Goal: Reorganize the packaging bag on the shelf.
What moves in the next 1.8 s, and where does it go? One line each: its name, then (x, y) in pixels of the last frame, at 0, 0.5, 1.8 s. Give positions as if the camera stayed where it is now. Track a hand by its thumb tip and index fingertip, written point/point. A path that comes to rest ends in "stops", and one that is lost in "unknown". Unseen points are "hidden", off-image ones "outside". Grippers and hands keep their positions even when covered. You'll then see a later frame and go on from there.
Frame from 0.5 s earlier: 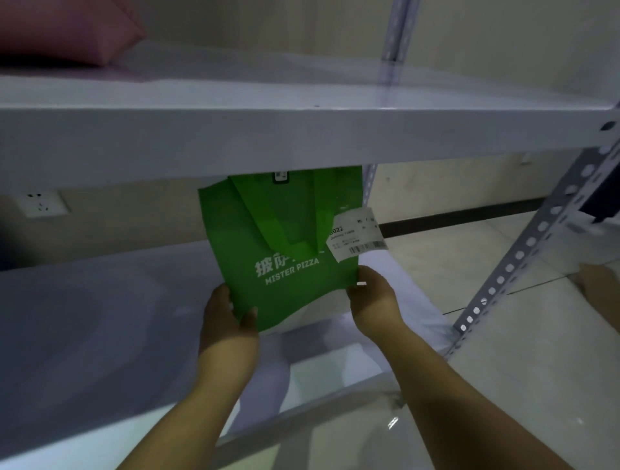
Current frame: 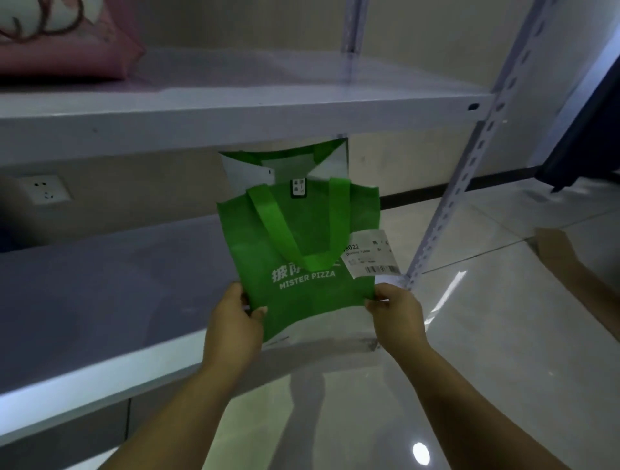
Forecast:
green Mister Pizza bag: (302, 250) (432, 314) outside
left hand: (263, 303)/(262, 288) (364, 373)/(363, 363) unknown
right hand: (371, 300)/(360, 299) (518, 388)/(499, 374) outside

